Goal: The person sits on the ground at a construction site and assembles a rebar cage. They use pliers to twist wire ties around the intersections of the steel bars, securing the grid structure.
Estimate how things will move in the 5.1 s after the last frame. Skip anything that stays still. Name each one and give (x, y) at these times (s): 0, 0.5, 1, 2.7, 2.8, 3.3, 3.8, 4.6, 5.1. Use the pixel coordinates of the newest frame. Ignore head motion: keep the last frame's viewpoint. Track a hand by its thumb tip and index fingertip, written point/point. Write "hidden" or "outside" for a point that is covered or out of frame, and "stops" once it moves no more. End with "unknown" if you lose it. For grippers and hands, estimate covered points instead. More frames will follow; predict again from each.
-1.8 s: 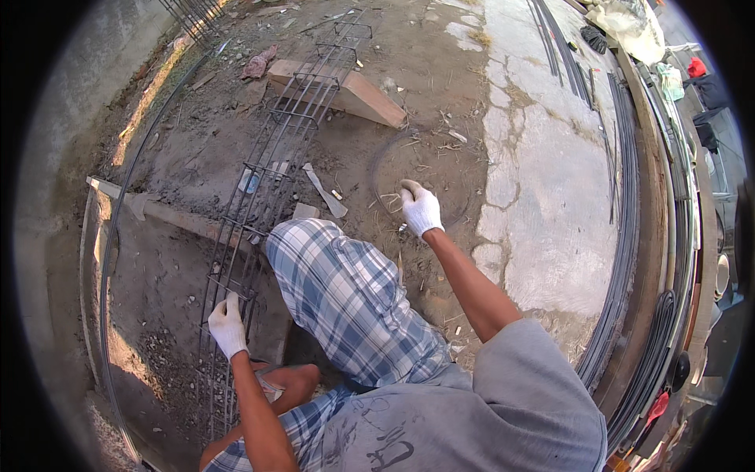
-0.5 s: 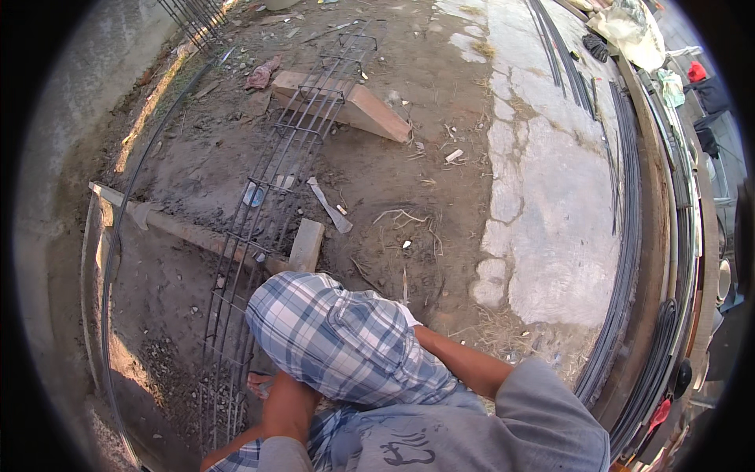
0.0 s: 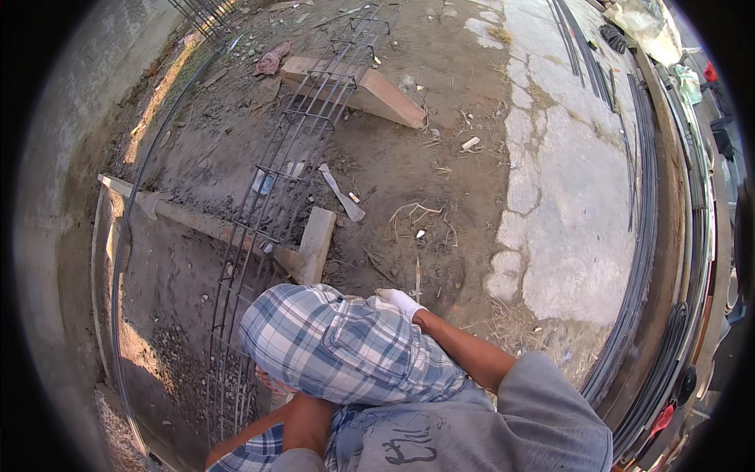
thin piece of tie wire: hidden hidden hidden (154, 454) (144, 457) (151, 440) (174, 374) (194, 383) (179, 368)
left hand: (348, 293)/(353, 292) (341, 273)/(342, 272) (301, 265)/(309, 263) (157, 460)/(153, 450) (152, 461)/(147, 451) (152, 447)/(149, 441) (159, 391)/(155, 378) (165, 394)/(161, 377) (186, 382)/(194, 364)
right hand: (367, 307)/(370, 306) (376, 316)/(373, 313) (374, 302)/(373, 302) (321, 120)/(313, 142) (318, 117)/(311, 138) (316, 91)/(313, 92) (186, 368)/(175, 362) (215, 376)/(204, 372) (176, 361)/(151, 350)

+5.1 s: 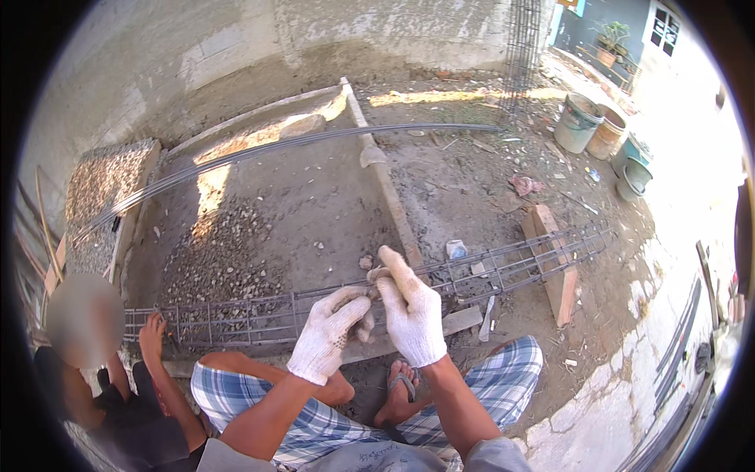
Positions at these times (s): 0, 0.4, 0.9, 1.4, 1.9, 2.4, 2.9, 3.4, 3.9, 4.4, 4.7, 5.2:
thin piece of tie wire: (372, 287) (377, 297) (334, 286) (237, 315) (274, 296) (291, 278) (327, 241) (287, 270) (292, 281) (452, 198) (387, 232) (344, 271)
left hand: (362, 300)/(372, 297) (363, 314)/(376, 313) (314, 267)/(324, 260) (126, 212)/(134, 198) (193, 156)/(197, 153) (228, 167)/(226, 163) (242, 164)/(243, 157) (217, 164)/(214, 160) (211, 123)/(209, 130) (451, 219)/(446, 207) (374, 226)/(378, 234) (332, 252)/(343, 273)
right hand: (381, 283)/(381, 253) (388, 293)/(378, 279) (351, 310)/(353, 281) (342, 393)/(336, 382) (386, 409)/(382, 401) (401, 377)/(397, 372) (432, 326)/(431, 322) (396, 359)/(395, 355) (380, 388)/(367, 381) (455, 241)/(466, 203) (399, 246)/(395, 227) (351, 269)/(350, 261)

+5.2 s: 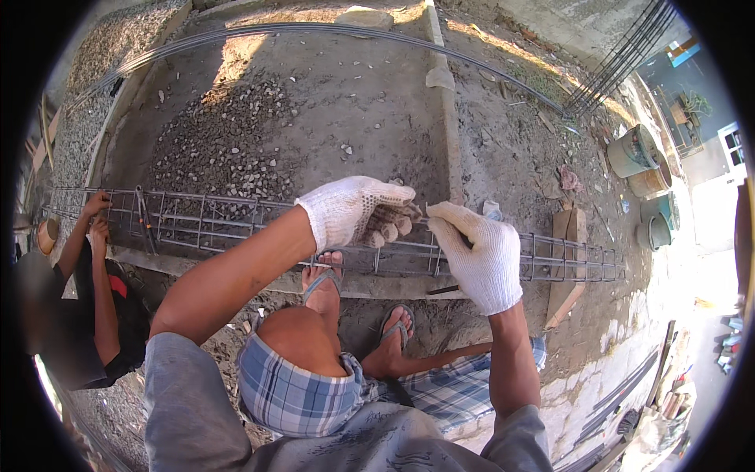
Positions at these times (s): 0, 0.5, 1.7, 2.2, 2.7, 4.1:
thin piece of tie wire: (421, 217) (394, 204) (391, 225) (391, 221) (391, 210) (391, 230)
left hand: (411, 186)/(412, 214) (374, 213)/(377, 206) (386, 221)/(393, 224) (387, 220)/(394, 223) (393, 211)/(392, 225) (401, 223)/(394, 234)
right hand: (438, 222)/(438, 210) (413, 198)/(415, 200) (394, 237)/(397, 229) (395, 224)/(398, 221) (398, 209)/(397, 208) (375, 243)/(381, 241)

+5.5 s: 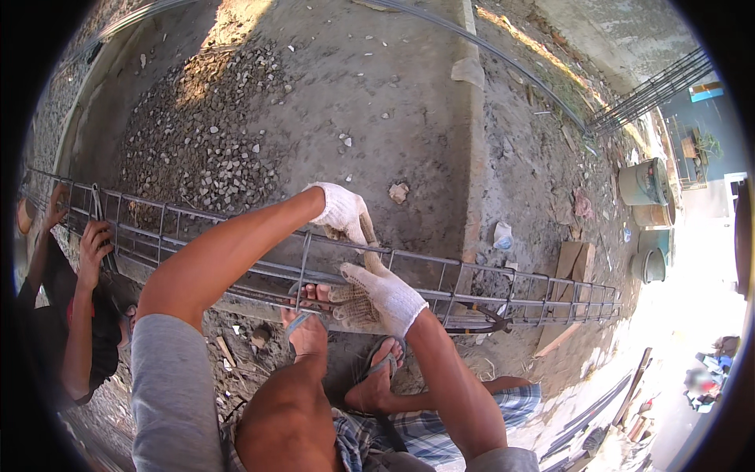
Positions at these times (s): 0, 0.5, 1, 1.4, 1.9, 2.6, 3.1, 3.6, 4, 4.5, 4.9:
thin piece of tie wire: (375, 250) (364, 252) (367, 250) (392, 237) (393, 219) (409, 230) (405, 250) (399, 248) (399, 248) (389, 248) (391, 248)
left hand: (361, 252)/(369, 247) (346, 258)/(351, 244) (364, 245)/(368, 240) (389, 222)/(391, 216) (389, 200)/(387, 196) (444, 203)/(459, 202) (388, 260)/(397, 250) (391, 258)/(397, 252) (390, 262)/(389, 254) (380, 255)/(384, 242) (384, 256)/(386, 243)
right hand: (345, 266)/(353, 252) (337, 259)/(341, 258) (341, 262)/(349, 257) (406, 260)/(396, 252) (389, 233)/(397, 235) (405, 235)/(409, 240) (414, 249)/(426, 235) (408, 261)/(410, 251) (404, 252)/(416, 250) (491, 263)/(503, 247) (502, 319)/(506, 319)

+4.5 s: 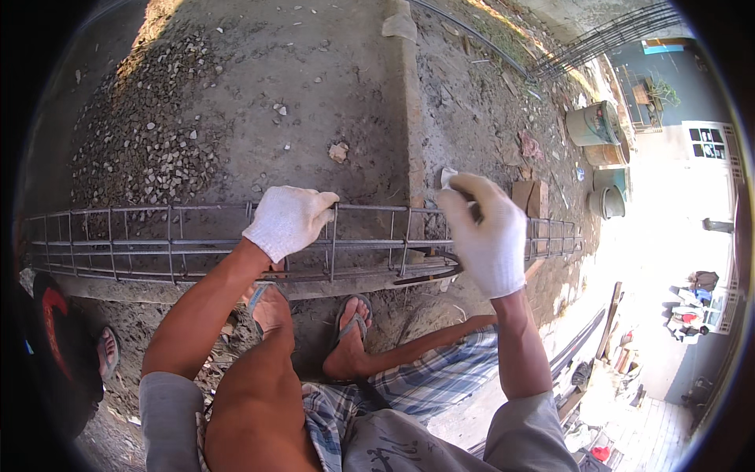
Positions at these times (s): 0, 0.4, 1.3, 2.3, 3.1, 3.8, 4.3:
pliers with black and yellow handles: (434, 270) (443, 268) (431, 184) (332, 177) (330, 221) (359, 194) (376, 202)
thin piece of tie wire: (336, 204) (338, 204) (349, 209) (362, 209) (360, 208) (350, 209) (352, 212)
left hand: (328, 212)/(331, 200) (332, 213)/(333, 200) (342, 218)/(343, 207) (350, 221)/(341, 219) (348, 221)/(338, 221) (342, 223)/(337, 215) (344, 225)/(342, 213)
right hand: (441, 202)/(452, 185) (465, 264)/(469, 264) (446, 236)/(431, 239) (425, 152)/(391, 137) (402, 274)/(422, 256) (416, 217)/(420, 184) (413, 245)/(428, 220)

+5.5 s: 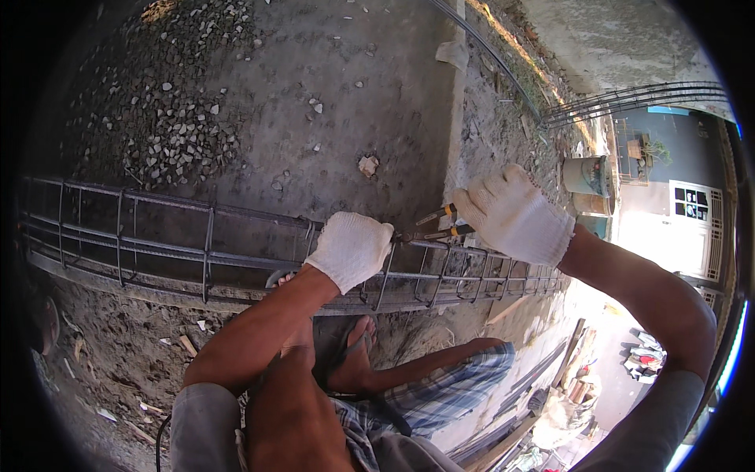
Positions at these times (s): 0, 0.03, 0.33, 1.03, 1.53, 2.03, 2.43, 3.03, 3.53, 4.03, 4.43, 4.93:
pliers with black and yellow handles: (439, 224) (438, 224) (442, 239) (441, 236) (437, 240) (453, 252) (416, 301) (400, 283) (395, 269) (409, 277) (510, 315) (449, 299)
thin piece of tie wire: (395, 236) (395, 236) (393, 237) (393, 238) (393, 236) (457, 218) (454, 223) (371, 162) hidden hidden hidden hidden
left hand: (386, 245)/(382, 232) (385, 246)/(382, 232) (383, 248)/(380, 233) (382, 246)/(380, 231) (381, 249)/(383, 223) (452, 228)/(451, 213) (457, 224)/(443, 237) (367, 171)/(345, 165) (348, 243)/(340, 235) (326, 94)/(338, 123) (291, 174)/(283, 139) (602, 368)/(600, 326)
right hand: (481, 221)/(469, 202) (481, 217)/(470, 199) (478, 257)/(496, 252) (478, 244)/(483, 225) (481, 243)/(470, 219) (478, 274)/(483, 273) (436, 330)/(429, 297) (411, 320)/(412, 289) (400, 305)/(405, 274) (407, 312)/(405, 278) (499, 304)/(500, 293) (461, 290)/(476, 285)

